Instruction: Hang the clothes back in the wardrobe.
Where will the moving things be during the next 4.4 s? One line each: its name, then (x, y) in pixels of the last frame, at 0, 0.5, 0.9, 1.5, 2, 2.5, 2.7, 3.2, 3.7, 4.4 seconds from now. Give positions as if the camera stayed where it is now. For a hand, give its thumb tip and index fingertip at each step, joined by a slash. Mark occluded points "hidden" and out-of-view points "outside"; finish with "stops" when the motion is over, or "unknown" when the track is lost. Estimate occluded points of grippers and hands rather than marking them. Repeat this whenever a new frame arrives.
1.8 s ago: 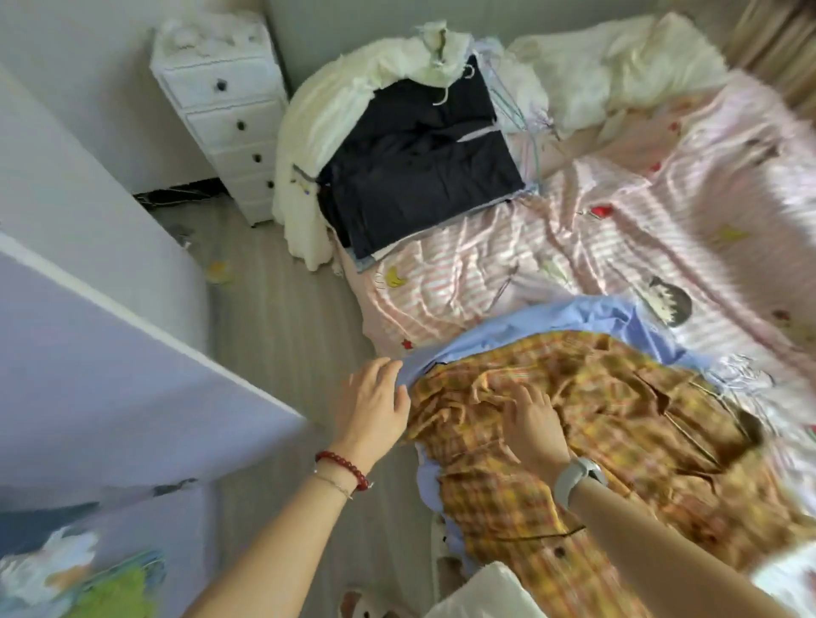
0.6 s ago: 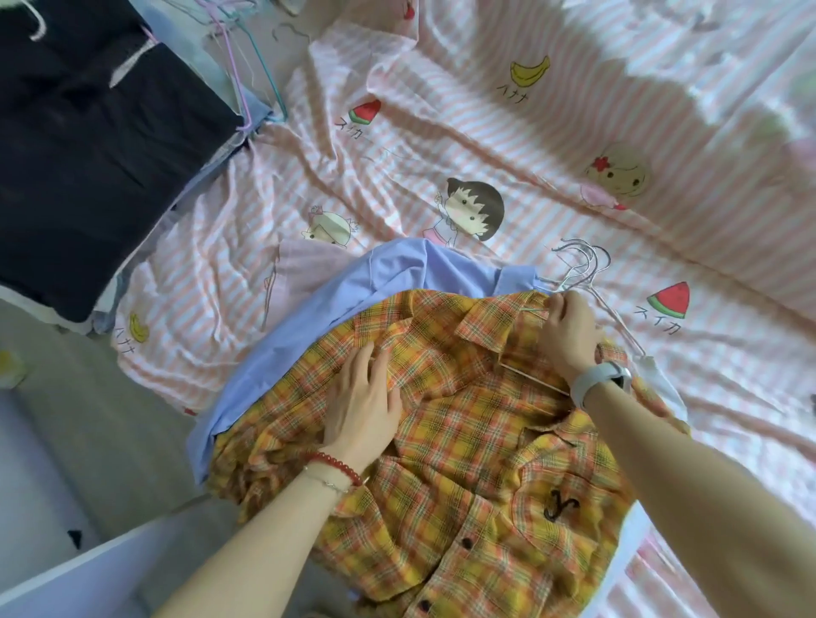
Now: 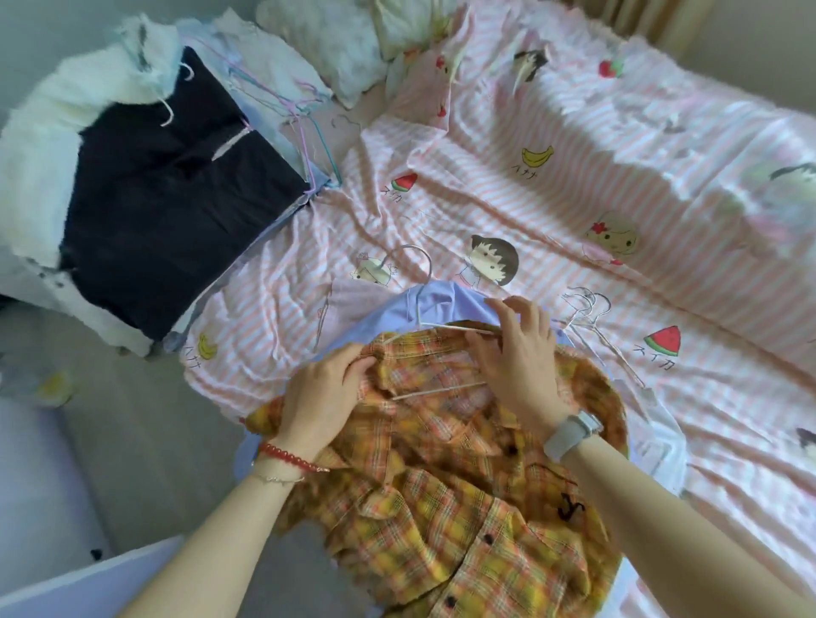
yellow plaid shirt on hanger: (446, 478) outside outside hidden hidden hidden hidden hidden hidden hidden
left hand: (367, 354)/(368, 354) outside unknown
right hand: (471, 333)/(488, 305) outside unknown

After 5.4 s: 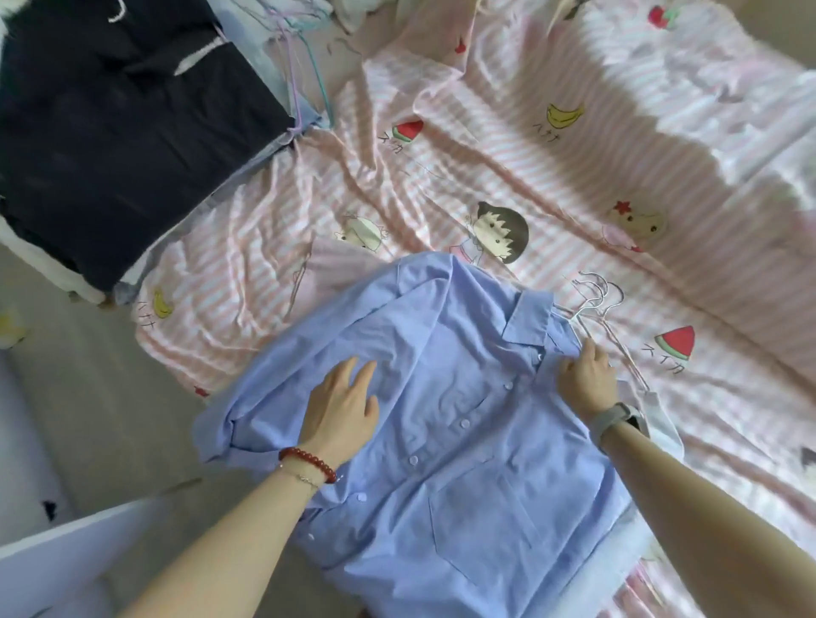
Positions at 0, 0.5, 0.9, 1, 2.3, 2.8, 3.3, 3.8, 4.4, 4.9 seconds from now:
light blue shirt on hanger: (440, 440) (456, 441) (427, 495) (381, 517) hidden hidden hidden hidden hidden hidden
left hand: (371, 389)/(371, 351) (441, 344)/(440, 292) (387, 342)/(385, 336) (299, 374)/(300, 374) unknown
right hand: (575, 365)/(586, 348) (560, 354)/(557, 375) (483, 360)/(484, 379) (422, 375)/(419, 369) unknown

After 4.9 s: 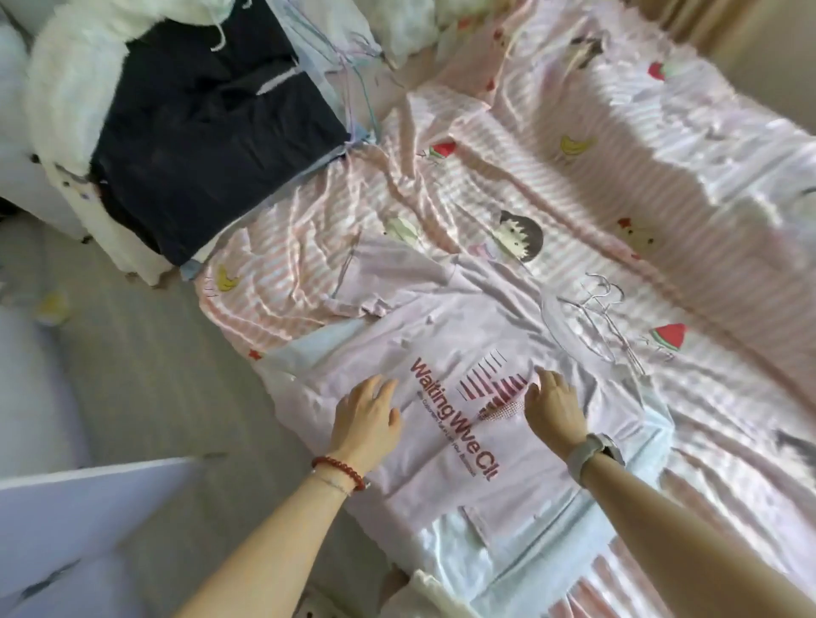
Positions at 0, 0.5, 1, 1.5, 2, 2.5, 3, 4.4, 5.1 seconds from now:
pink printed T-shirt on hanger: (459, 395) (466, 384) (475, 399) (307, 497) outside hidden hidden hidden hidden
left hand: (393, 401)/(394, 370) (445, 425)/(449, 386) (472, 312)/(475, 264) (168, 440)/(162, 467) unknown
right hand: (535, 390)/(538, 369) (602, 349)/(608, 349) (545, 339)/(541, 349) (315, 383)/(315, 353) outside unknown

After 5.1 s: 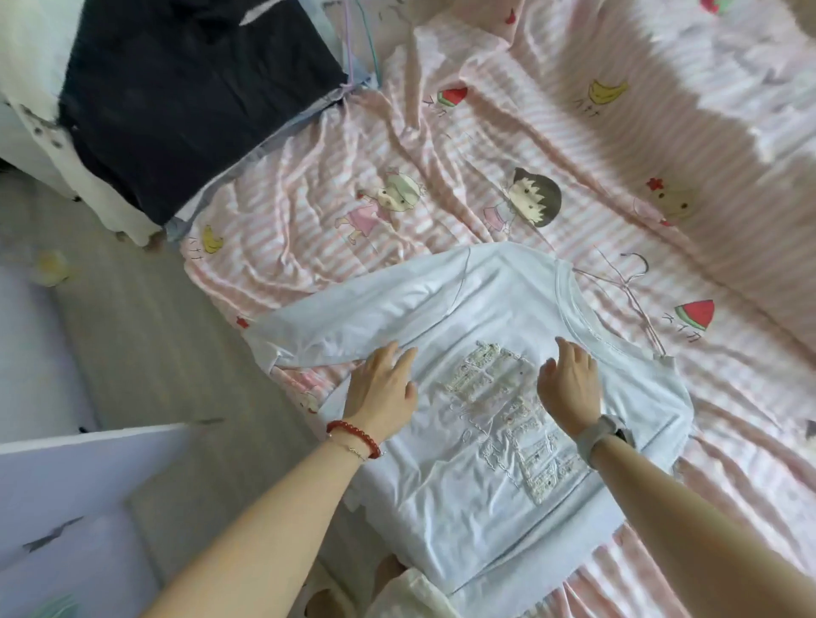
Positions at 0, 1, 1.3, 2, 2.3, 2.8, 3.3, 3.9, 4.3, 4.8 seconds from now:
white long-sleeved top on hanger: (491, 420) (512, 425) (428, 489) outside hidden hidden hidden hidden hidden hidden
left hand: (408, 376)/(412, 340) (501, 274)/(505, 256) (272, 326)/(286, 345) unknown
right hand: (552, 361)/(560, 337) (627, 311)/(613, 316) (446, 304)/(446, 292) outside unknown

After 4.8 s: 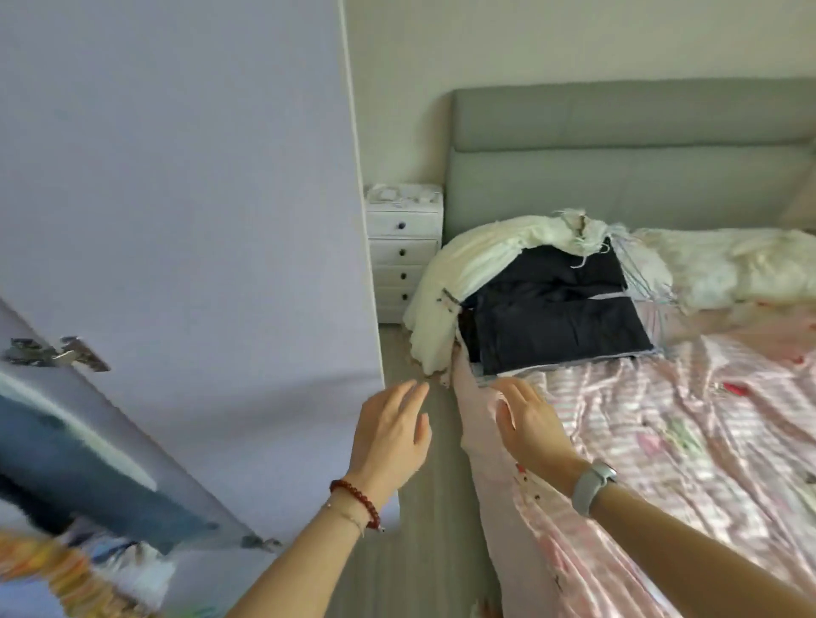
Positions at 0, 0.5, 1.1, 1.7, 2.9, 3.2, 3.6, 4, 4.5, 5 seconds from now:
black trousers on pink hanger: (555, 312) (555, 312) (548, 322) (570, 311) (552, 286) (522, 287) (484, 367) (448, 470) (339, 611) outside
left hand: (421, 424)/(424, 394) (552, 324)/(548, 310) (560, 354)/(560, 338) (592, 295)/(594, 275) (615, 176)/(613, 170) (593, 135)/(597, 138) (525, 200)/(540, 199) (480, 307)/(489, 308) (314, 445)/(325, 444) outside/(114, 616)
right hand: (502, 404)/(493, 386) (638, 339)/(634, 331) (657, 334)/(649, 337) (661, 328)/(658, 339) (671, 234)/(690, 218) (601, 207)/(596, 192) (555, 242)/(544, 246) (514, 329)/(503, 342) (400, 445)/(390, 441) (295, 499)/(285, 510)

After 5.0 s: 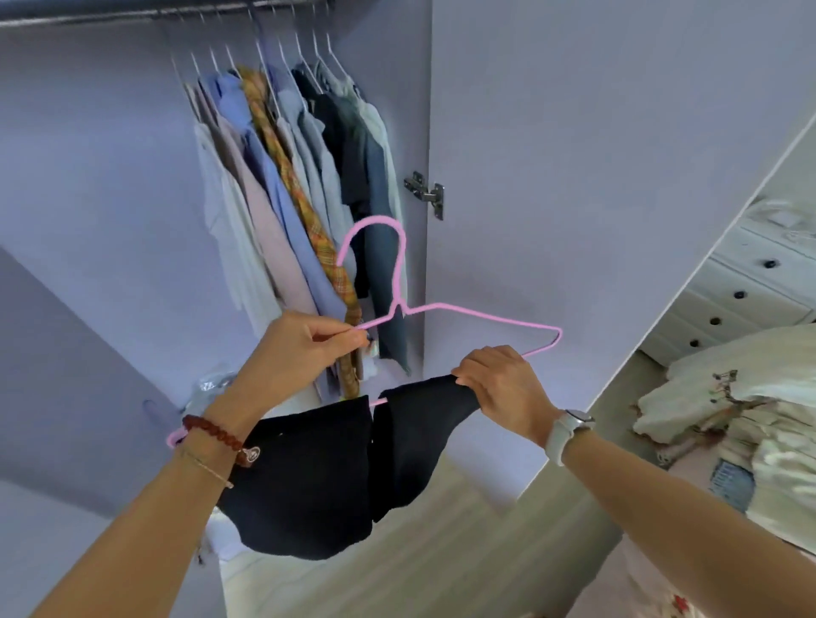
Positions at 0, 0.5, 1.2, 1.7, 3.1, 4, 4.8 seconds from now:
black trousers on pink hanger: (344, 465) (291, 447) (171, 293) (143, 226) hidden hidden hidden
beige trousers on hanger: (778, 465) (778, 465) (778, 465) (778, 465) (778, 465) (778, 465) outside
left hand: (362, 333)/(369, 334) (243, 311)/(246, 321) (56, 156)/outside outside (683, 485)/(700, 458) outside outside
right hand: (472, 382)/(462, 381) (392, 324)/(393, 326) (187, 209)/(189, 223) (161, 129)/(166, 149) (794, 559)/(796, 526) outside outside

